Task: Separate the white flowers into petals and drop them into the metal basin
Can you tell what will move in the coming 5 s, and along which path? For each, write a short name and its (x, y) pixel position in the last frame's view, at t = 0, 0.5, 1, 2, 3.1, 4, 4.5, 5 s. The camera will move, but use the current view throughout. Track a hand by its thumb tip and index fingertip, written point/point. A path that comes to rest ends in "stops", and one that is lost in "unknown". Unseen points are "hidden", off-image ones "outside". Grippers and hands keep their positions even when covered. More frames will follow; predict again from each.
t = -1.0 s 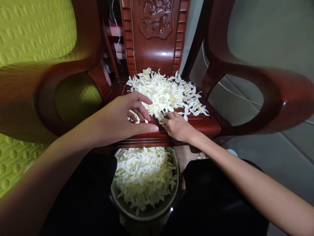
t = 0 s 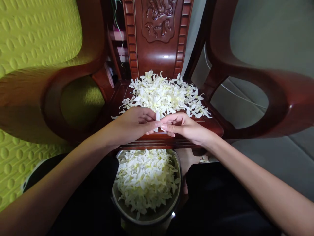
white flower: (159, 122) (161, 120) (162, 122) (168, 126) (156, 130) (162, 127) (164, 132) (162, 131)
left hand: (163, 126)/(159, 128) (158, 124)/(159, 125) (159, 124)/(159, 128) (160, 124)/(162, 133) (145, 135)/(145, 139) (157, 128)/(152, 135) (159, 133)/(150, 142) (154, 129)/(152, 137)
right hand: (162, 129)/(156, 127) (163, 126)/(163, 128) (163, 120)/(161, 117) (164, 125)/(172, 120) (153, 134)/(160, 128) (160, 130)/(163, 124) (162, 131)/(161, 133) (163, 131)/(159, 131)

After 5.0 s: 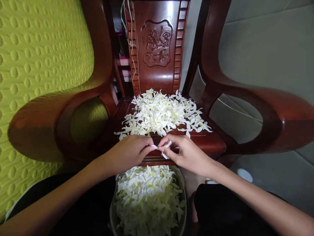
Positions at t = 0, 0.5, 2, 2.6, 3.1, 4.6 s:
white flower: (162, 148) (163, 147) (162, 156) (163, 161) (163, 159) (168, 145)
left hand: (154, 147)/(152, 155) (155, 148)/(152, 153) (159, 160)/(161, 152) (160, 154)/(163, 158) (160, 152)/(161, 158) (164, 149)/(168, 155)
right hand: (162, 149)/(159, 149) (160, 151)/(162, 153) (158, 160)/(163, 166) (161, 162)/(162, 168) (163, 161)/(166, 169) (165, 153)/(164, 155)

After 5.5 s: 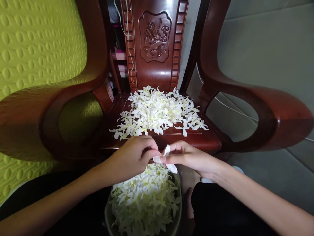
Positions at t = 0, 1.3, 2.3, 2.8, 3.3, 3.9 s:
white flower: (165, 159) (154, 158) (152, 154) (151, 136) (151, 142) (146, 150)
left hand: (157, 151)/(156, 160) (151, 144)/(146, 149) (152, 141)/(145, 151) (158, 146)/(154, 144) (151, 142)/(147, 150) (146, 147)/(146, 153)
right hand: (161, 158)/(161, 159) (160, 146)/(160, 151) (149, 150)/(151, 156) (153, 143)/(147, 148) (155, 145)/(153, 143) (153, 150)/(162, 145)

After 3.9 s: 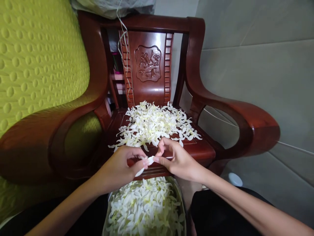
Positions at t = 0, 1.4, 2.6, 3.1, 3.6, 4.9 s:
white flower: (148, 163) (159, 153) (152, 165) (154, 163) (160, 154) (161, 151)
left hand: (147, 160)/(147, 165) (160, 159)/(157, 168) (153, 156)/(153, 162) (154, 156)/(154, 162) (156, 163)/(153, 169) (151, 157)/(155, 163)
right hand: (154, 161)/(162, 156) (159, 158)/(161, 152) (152, 167)/(152, 168) (154, 165)/(156, 169) (159, 149)/(165, 156) (158, 153)/(160, 148)

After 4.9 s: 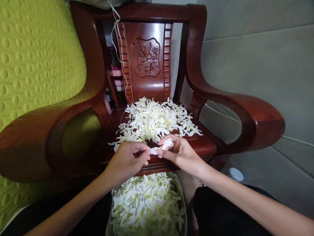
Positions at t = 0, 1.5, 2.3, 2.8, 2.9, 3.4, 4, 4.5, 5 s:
white flower: (160, 148) (158, 152) (155, 164) (155, 162) (154, 162) (156, 163) (159, 164) (157, 158) (156, 166)
left hand: (150, 155)/(154, 160) (144, 158)/(143, 167) (153, 155)/(155, 162) (153, 160)/(156, 161) (151, 160)/(154, 164) (148, 162)/(151, 165) (147, 163)/(150, 167) (146, 156)/(152, 161) (145, 158)/(148, 165)
right hand: (157, 151)/(159, 145) (158, 155)/(158, 149) (156, 167)/(155, 165) (160, 166)/(156, 166) (160, 167)/(157, 167) (160, 167)/(157, 170) (160, 165)/(158, 167) (163, 158)/(158, 161) (161, 160)/(156, 166)

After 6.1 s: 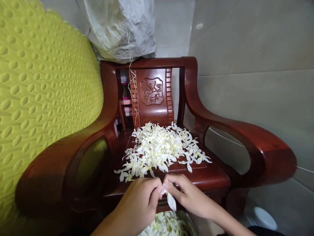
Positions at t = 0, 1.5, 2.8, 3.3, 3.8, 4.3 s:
white flower: (168, 195) (162, 194) (157, 182) (160, 190) (168, 203) (172, 216)
left hand: (158, 184)/(157, 200) (162, 188)/(165, 180) (160, 186)/(163, 185) (159, 194)/(165, 188) (169, 195)/(166, 213) (171, 207)/(172, 227)
right hand: (163, 184)/(167, 197) (169, 189)/(177, 186) (169, 187)/(165, 192) (170, 188)/(166, 191) (167, 187)/(167, 178) (171, 192)/(167, 189)

